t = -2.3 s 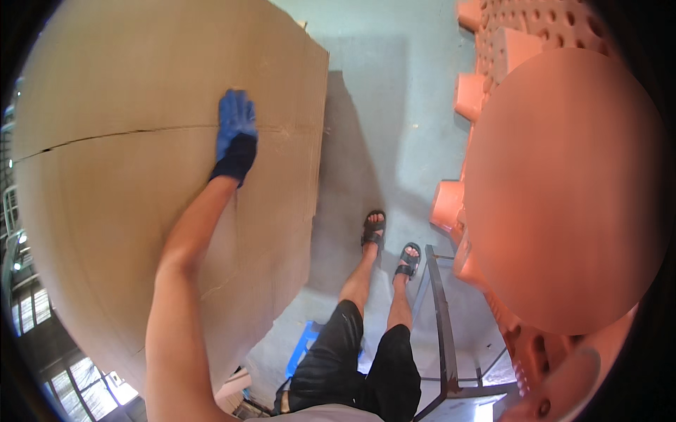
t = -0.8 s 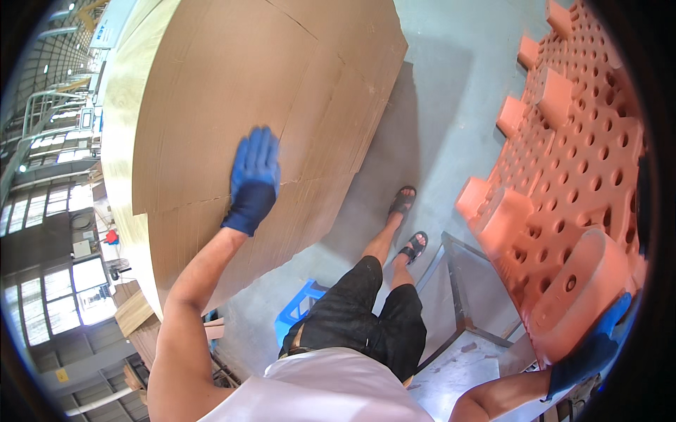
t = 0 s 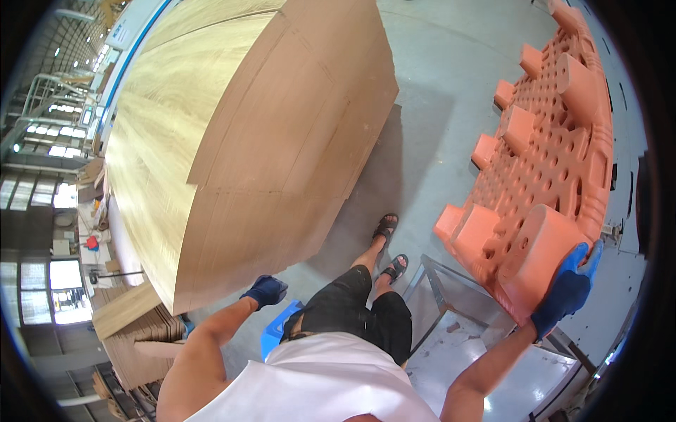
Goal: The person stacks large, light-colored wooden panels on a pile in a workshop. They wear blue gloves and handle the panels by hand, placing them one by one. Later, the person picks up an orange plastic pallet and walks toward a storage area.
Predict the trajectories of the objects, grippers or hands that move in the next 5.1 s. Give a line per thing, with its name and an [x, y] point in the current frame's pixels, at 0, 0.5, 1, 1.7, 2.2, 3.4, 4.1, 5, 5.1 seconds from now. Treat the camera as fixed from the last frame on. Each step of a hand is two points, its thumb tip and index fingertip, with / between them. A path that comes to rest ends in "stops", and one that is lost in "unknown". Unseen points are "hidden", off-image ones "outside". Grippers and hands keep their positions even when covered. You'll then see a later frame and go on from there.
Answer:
orange plastic pallet: [539, 164] [543, 151] [542, 174] [535, 176] [546, 180] [561, 171] [562, 167] [573, 156] [569, 145]
left hand: [284, 292]/[281, 292] [283, 255]/[273, 237] [158, 254]/[148, 245] [174, 251]/[162, 237] [174, 251]/[161, 240] [175, 252]/[162, 243] [173, 252]/[163, 243] [169, 233]/[166, 230] [167, 215]/[163, 212]

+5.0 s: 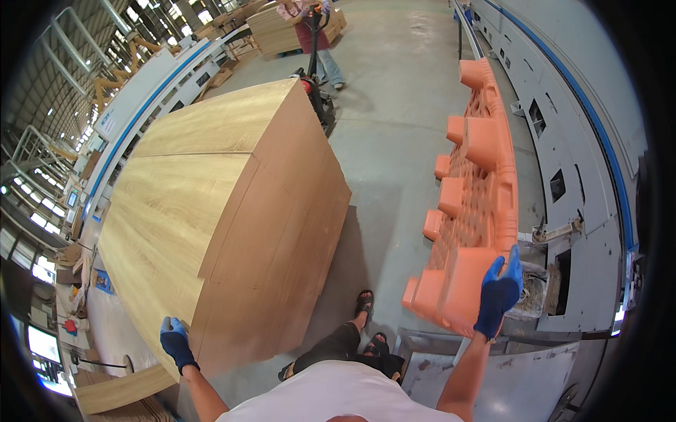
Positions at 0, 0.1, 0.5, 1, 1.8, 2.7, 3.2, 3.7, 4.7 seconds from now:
orange plastic pallet: [472, 200] [470, 202] [473, 212] stops
left hand: [175, 319]/[170, 317] [173, 304]/[168, 303] [218, 186]/[212, 180] [239, 165]/[234, 155] [233, 162]/[230, 158] [236, 161]/[232, 157] [237, 158]/[233, 155] [236, 159]/[231, 156] [456, 275]/[460, 290]
right hand: [505, 258]/[517, 245] [506, 259]/[519, 247] [512, 270]/[524, 263] [514, 274]/[525, 271] [513, 275]/[523, 271] [511, 276]/[521, 274] [510, 268]/[519, 267] [509, 266]/[518, 266] [515, 270]/[513, 278]

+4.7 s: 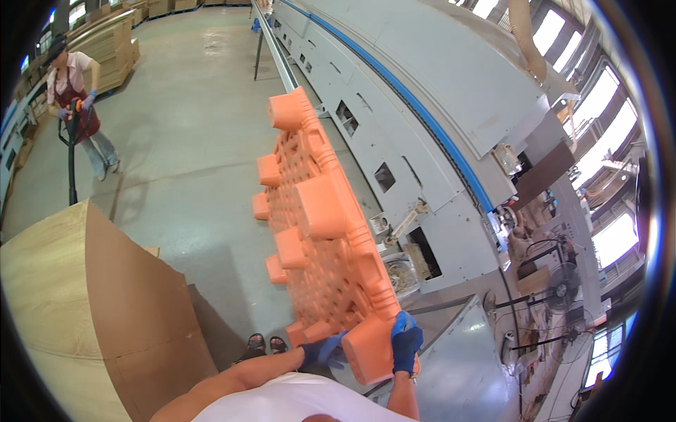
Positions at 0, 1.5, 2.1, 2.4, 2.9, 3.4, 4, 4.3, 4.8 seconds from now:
orange plastic pallet: [315, 241] [299, 243] [311, 244] [311, 244] [311, 244] hidden hidden hidden hidden
left hand: [347, 338]/[356, 343] [317, 338]/[319, 330] [429, 377]/[438, 350] [422, 404]/[428, 398] outside outside outside outside outside
right hand: [403, 316]/[402, 318] [417, 361]/[424, 353] outside outside outside outside outside unknown

